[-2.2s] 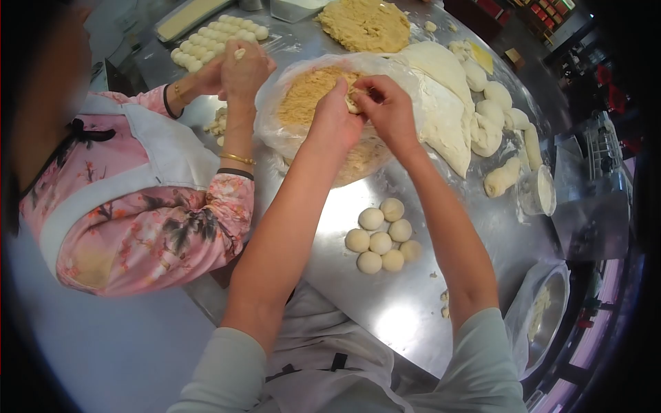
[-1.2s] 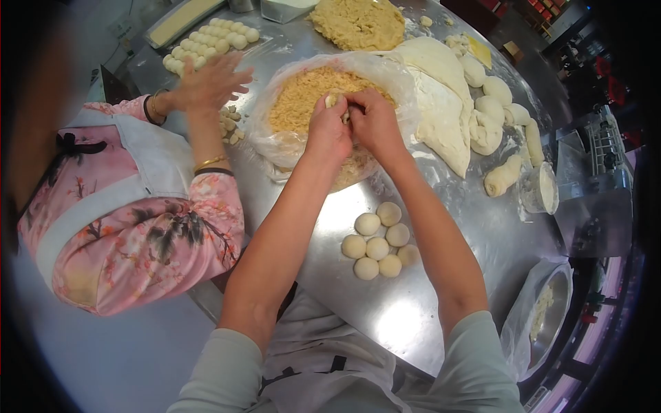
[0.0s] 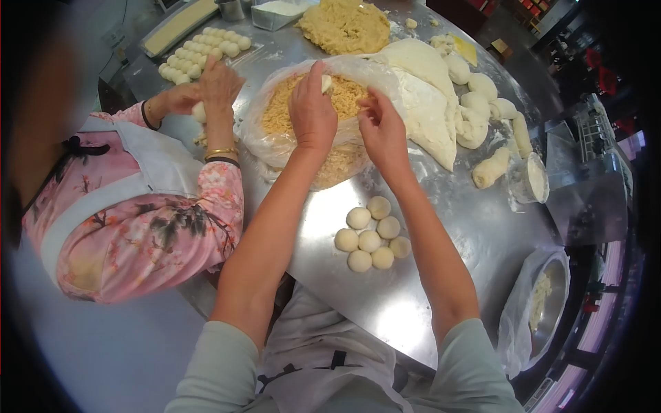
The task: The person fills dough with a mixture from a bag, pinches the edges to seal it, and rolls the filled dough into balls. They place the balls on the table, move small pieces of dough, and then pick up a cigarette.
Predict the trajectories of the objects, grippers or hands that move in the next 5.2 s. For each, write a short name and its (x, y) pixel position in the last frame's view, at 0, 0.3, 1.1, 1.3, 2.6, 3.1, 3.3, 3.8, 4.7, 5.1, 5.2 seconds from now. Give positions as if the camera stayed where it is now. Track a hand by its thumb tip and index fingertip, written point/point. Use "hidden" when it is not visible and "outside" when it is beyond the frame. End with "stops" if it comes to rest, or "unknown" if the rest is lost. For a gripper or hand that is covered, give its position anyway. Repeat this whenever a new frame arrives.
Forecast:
filled dough ball: (324, 85) (327, 87) (409, 283) (405, 299) (405, 316) (394, 321) (408, 317) (410, 322) (404, 321) (412, 330) (412, 331)
left hand: (327, 90)/(316, 66) (341, 91)/(326, 74) (411, 285)/(417, 283) (407, 299)/(416, 294) (410, 323)/(417, 313) (403, 327)/(407, 321) (407, 325)/(417, 319) (416, 324)/(423, 317) (409, 332)/(420, 324) (415, 332)/(427, 334) (415, 333)/(426, 333)
right hand: (365, 114)/(370, 88) (377, 140)/(381, 117) (398, 302)/(410, 276) (398, 320)/(415, 281) (394, 337)/(413, 309) (396, 331)/(408, 313) (421, 333)/(420, 319) (423, 346)/(414, 331) (417, 334)/(429, 307) (426, 332)/(410, 319) (428, 336)/(418, 316)

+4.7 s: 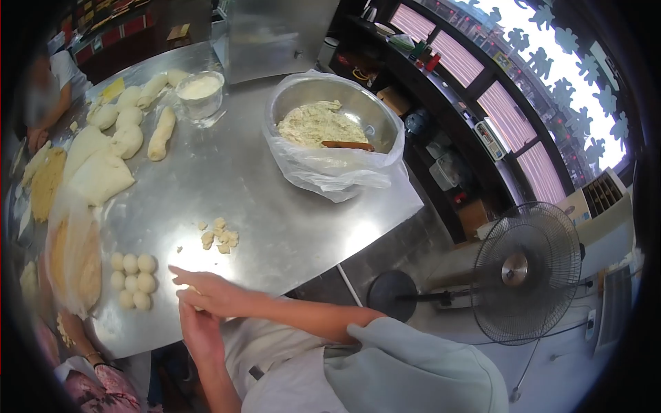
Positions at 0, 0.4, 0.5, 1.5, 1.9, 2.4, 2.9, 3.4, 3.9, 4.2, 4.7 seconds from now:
filled dough ball: (193, 294) (206, 291) (204, 292) (204, 295) (210, 296) (211, 299) (210, 302) (221, 308) (200, 297) (190, 291) (157, 268)
left hand: (179, 300)/(193, 283) (177, 296)/(200, 283) (177, 297)/(199, 284) (168, 299)/(201, 292) (179, 296)/(212, 293) (183, 296)/(207, 289) (185, 294)/(199, 291) (194, 299)/(219, 300) (202, 290)/(190, 270) (157, 311)/(156, 302) (160, 313)/(157, 305)
right hand: (184, 294)/(175, 268) (187, 286)/(182, 289) (184, 287)/(177, 283) (184, 287)/(179, 297) (185, 290)/(181, 297) (184, 293)/(183, 300) (196, 296)/(192, 290) (201, 238)/(212, 238) (211, 250)/(206, 244) (205, 293)/(195, 269) (164, 273)/(161, 251)

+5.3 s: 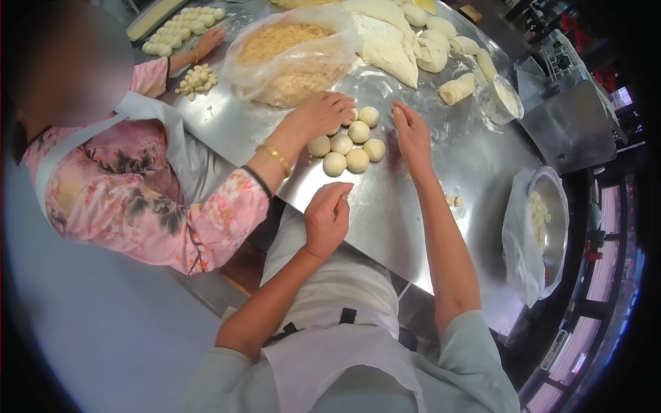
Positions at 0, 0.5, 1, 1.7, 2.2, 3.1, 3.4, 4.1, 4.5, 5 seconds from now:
small bunch of dough scraps: (452, 200) (452, 200) (452, 200) (452, 200) (452, 200) (435, 199) (436, 200) (438, 196) (440, 188) (443, 179)
left hand: (341, 197)/(346, 189) (345, 183)/(311, 166) (318, 181)/(288, 166) (307, 176)/(282, 157) (305, 189)/(278, 171) (414, 188)/(414, 175) (404, 174)/(403, 171) (334, 79)/(341, 70) (386, 221)/(398, 216) (385, 221)/(398, 215)
right hand: (395, 110)/(394, 105) (373, 108)/(365, 102) (359, 118)/(362, 106) (333, 133)/(345, 114) (355, 157)/(366, 132) (424, 202)/(436, 190) (427, 202)/(438, 191) (431, 199)/(439, 187) (430, 176)/(438, 182) (425, 166)/(436, 175)

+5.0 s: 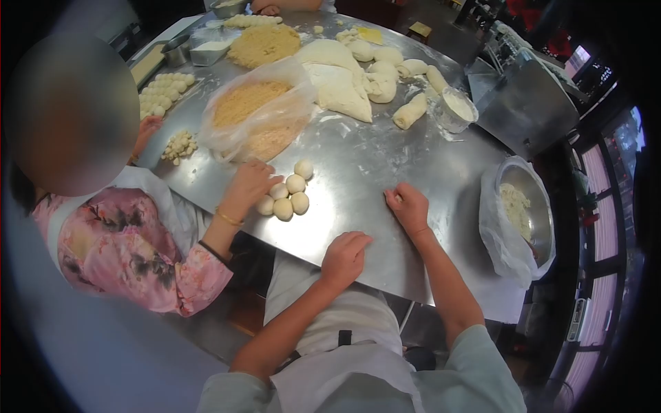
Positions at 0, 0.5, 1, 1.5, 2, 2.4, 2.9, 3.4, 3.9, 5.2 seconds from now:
small bunch of dough scraps: (406, 199) (407, 191) (400, 200) (391, 211) (380, 224) (361, 247) (297, 209) (230, 197) (188, 152) (188, 152)
left hand: (359, 246)/(368, 239) (362, 248)/(371, 241) (366, 249)/(375, 241) (360, 249)/(369, 241) (373, 224)/(373, 216) (343, 212)/(352, 239) (285, 206)/(301, 195) (220, 196)/(233, 191) (215, 171)/(203, 170) (232, 194)/(215, 182)
right hand: (388, 192)/(399, 197) (401, 183)/(403, 177) (397, 201)/(397, 182) (411, 158)/(412, 156) (386, 218)/(383, 204) (420, 204)/(421, 194) (415, 202)/(411, 197) (412, 202)/(409, 197) (411, 201)/(408, 196) (409, 196)/(406, 192)

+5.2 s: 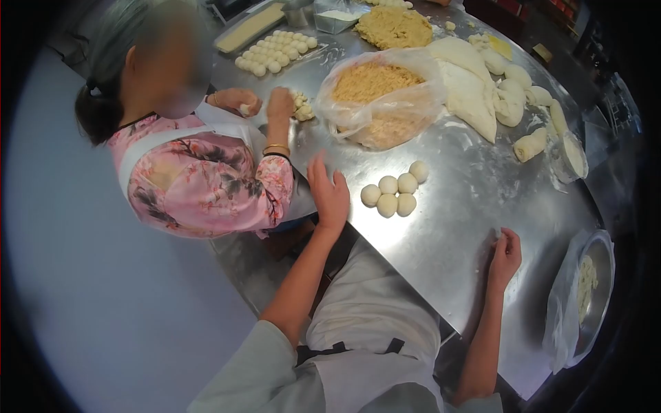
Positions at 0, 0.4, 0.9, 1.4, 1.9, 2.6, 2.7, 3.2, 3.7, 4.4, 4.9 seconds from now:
larger pile of dough scraps: (301, 102) (301, 102) (301, 102) (295, 93) (302, 108) (483, 259) (486, 260) (474, 261) (461, 249) (507, 228) (509, 230)
cigarette: (499, 234) (497, 235) (488, 232) (488, 226) (491, 231) hidden hidden hidden hidden hidden hidden
left hand: (337, 171)/(323, 154) (326, 129)/(282, 125) (312, 99)/(268, 93) (304, 93)/(292, 89) (307, 106)/(298, 107) (485, 254)/(484, 250) (483, 258)/(483, 252) (458, 247)/(458, 228) (450, 262)/(454, 243) (392, 231)/(365, 191) (393, 208)/(372, 176)
right hand: (503, 236)/(502, 231) (503, 238)/(501, 233) (493, 237)/(491, 231) (492, 230)/(491, 226) (495, 234)/(494, 229) (507, 255)/(508, 247) (506, 262)/(508, 255) (476, 266)/(503, 254) (456, 250)/(464, 239) (498, 231)/(512, 219) (463, 247)/(463, 239)

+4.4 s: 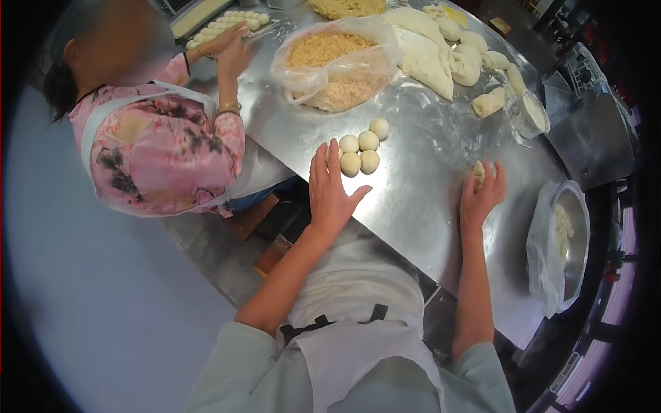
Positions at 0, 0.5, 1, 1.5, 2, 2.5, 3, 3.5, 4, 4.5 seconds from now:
cigarette: hidden hidden hidden (451, 190) (525, 149) (524, 150) (522, 151) (493, 174) (437, 213) (440, 223)
left hand: (363, 185)/(331, 142) (361, 162)/(336, 129) (426, 233)/(437, 220) (428, 239)/(438, 223) (434, 229)/(443, 213) (433, 228)/(437, 207) (434, 231)/(436, 210) (431, 230)/(433, 215) (428, 226)/(429, 211) (437, 234)/(436, 226)
right hand: (471, 175)/(484, 161) (440, 192)/(439, 183) (448, 190)/(447, 183) (456, 192)/(456, 186) (524, 149)/(523, 156) (522, 143)/(522, 151) (522, 153)/(517, 159) (504, 200)/(496, 203) (437, 217)/(439, 219) (435, 233)/(440, 231)

